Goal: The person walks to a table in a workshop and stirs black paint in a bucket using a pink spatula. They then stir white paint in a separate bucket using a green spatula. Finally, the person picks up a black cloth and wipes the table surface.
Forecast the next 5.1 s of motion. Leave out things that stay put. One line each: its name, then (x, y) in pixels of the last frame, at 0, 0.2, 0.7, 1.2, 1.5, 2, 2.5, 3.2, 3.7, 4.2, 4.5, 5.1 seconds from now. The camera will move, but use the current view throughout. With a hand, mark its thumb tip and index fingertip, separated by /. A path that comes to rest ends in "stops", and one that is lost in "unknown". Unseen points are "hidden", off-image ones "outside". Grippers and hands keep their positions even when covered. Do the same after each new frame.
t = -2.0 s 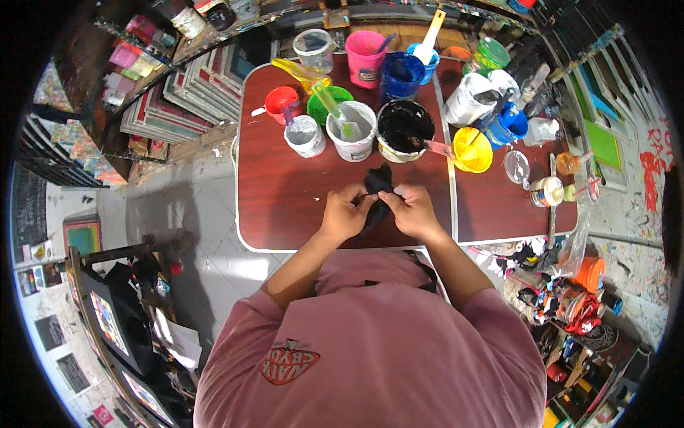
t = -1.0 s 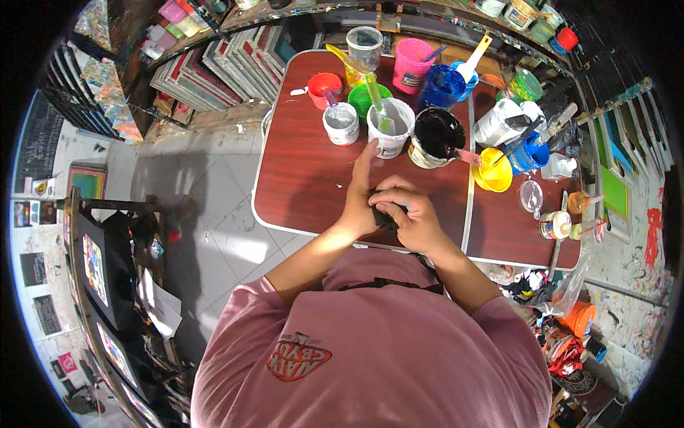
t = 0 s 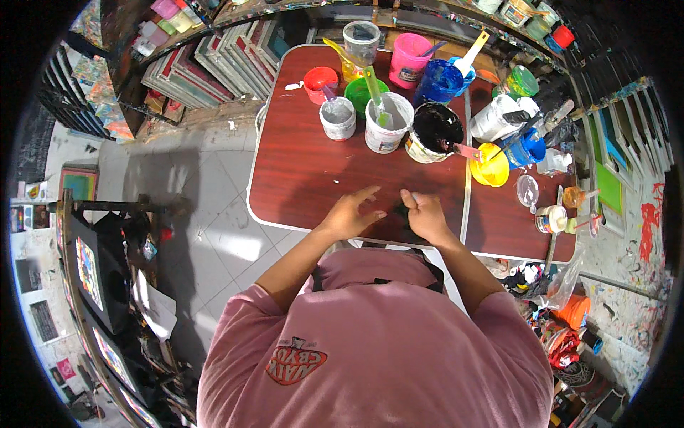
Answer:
black cloth: (407, 214) (430, 218) (431, 220) (429, 222) (430, 223) (434, 222) (436, 223) (438, 222) (441, 224) (436, 220) (410, 214) (367, 151)
bucket of black paint: (435, 133) (435, 133) (434, 132) (452, 126) stops
tall white paint bucket: (388, 122) (388, 122) (388, 122) (388, 122) (388, 122) (390, 120) (405, 111) stops
small tub of grey paint: (338, 118) (338, 118) (338, 118) (338, 118) (338, 118) (338, 118) (338, 118) (338, 118) (340, 117) (310, 129) (248, 160) (241, 158)
left hand: (378, 213)/(377, 187) (367, 210)/(365, 192) (418, 181)/(401, 151) (434, 181)/(426, 148) (416, 189)/(402, 168) (405, 156)/(371, 146) (436, 160)/(399, 142) (344, 147)/(311, 125) (355, 138)/(316, 112) (328, 150)/(284, 126) (269, 175)/(224, 163) (260, 178)/(222, 152)
right hand: (404, 193)/(410, 205) (428, 204)/(431, 208) (427, 227)/(431, 215) (424, 228)/(428, 217) (427, 228)/(431, 217) (430, 227)/(434, 214) (430, 229)/(435, 216) (432, 228)/(438, 217) (434, 228)/(440, 218) (432, 229)/(443, 210) (411, 216)/(415, 205) (363, 159)/(362, 153)

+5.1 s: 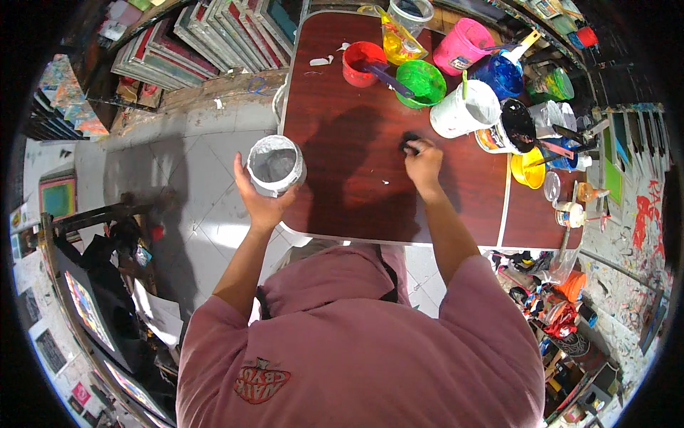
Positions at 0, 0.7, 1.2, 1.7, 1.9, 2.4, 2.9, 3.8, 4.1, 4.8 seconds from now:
black cloth: (410, 143) (432, 178) (479, 240) (524, 267) (529, 255) (458, 211) (414, 204) (520, 281) (517, 273) (393, 198)
small tub of grey paint: (276, 166) (300, 159) (433, 188) (484, 163) stops
left hand: (295, 186)/(238, 154) (316, 184)/(267, 144) (424, 208)/(399, 153) (479, 177)/(452, 141) (482, 180)/(453, 146) (320, 187)/(280, 179) (397, 212)/(402, 191) (512, 275)/(512, 272) (513, 263)/(513, 260) (346, 192)/(370, 176)
right hand: (405, 152)/(404, 146) (427, 186)/(430, 179) (480, 238)/(485, 235) (525, 266)/(527, 262) (531, 255)/(533, 251) (451, 214)/(455, 204) (428, 201)/(424, 193) (522, 275)/(520, 271) (514, 273)/(512, 264) (507, 234)/(497, 230)

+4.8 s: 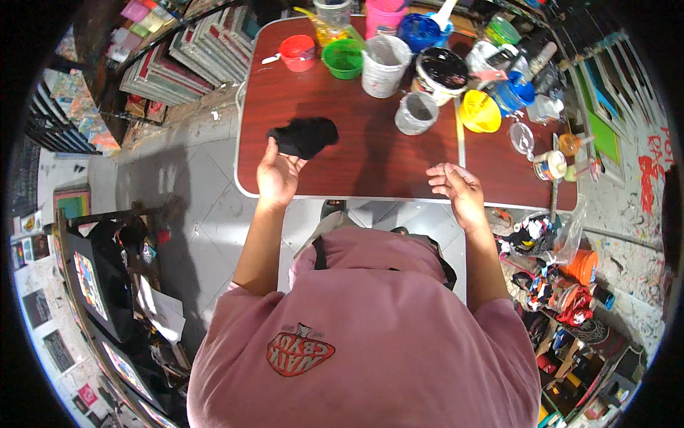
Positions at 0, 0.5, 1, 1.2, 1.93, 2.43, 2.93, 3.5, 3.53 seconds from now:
black cloth: (305, 137) (251, 141) (403, 182) (486, 165) (495, 177) stops
dark green cloth: hidden hidden hidden hidden (554, 225) (554, 225) (549, 220) (594, 250) (593, 255)
left hand: (267, 138)/(289, 126) (232, 130)/(256, 122) (396, 144)/(391, 149) (482, 167)/(480, 159) (526, 254)/(528, 242) (543, 255)/(539, 244) (534, 253)/(531, 245) (581, 250)/(579, 245) (583, 254)/(580, 247)
right hand: (447, 167)/(437, 168) (384, 157)/(385, 152) (441, 212)/(438, 211) (487, 262)/(485, 258) (522, 304)/(520, 304) (551, 266)/(549, 263) (543, 224)/(541, 226) (579, 266)/(582, 263) (578, 271)/(581, 268)

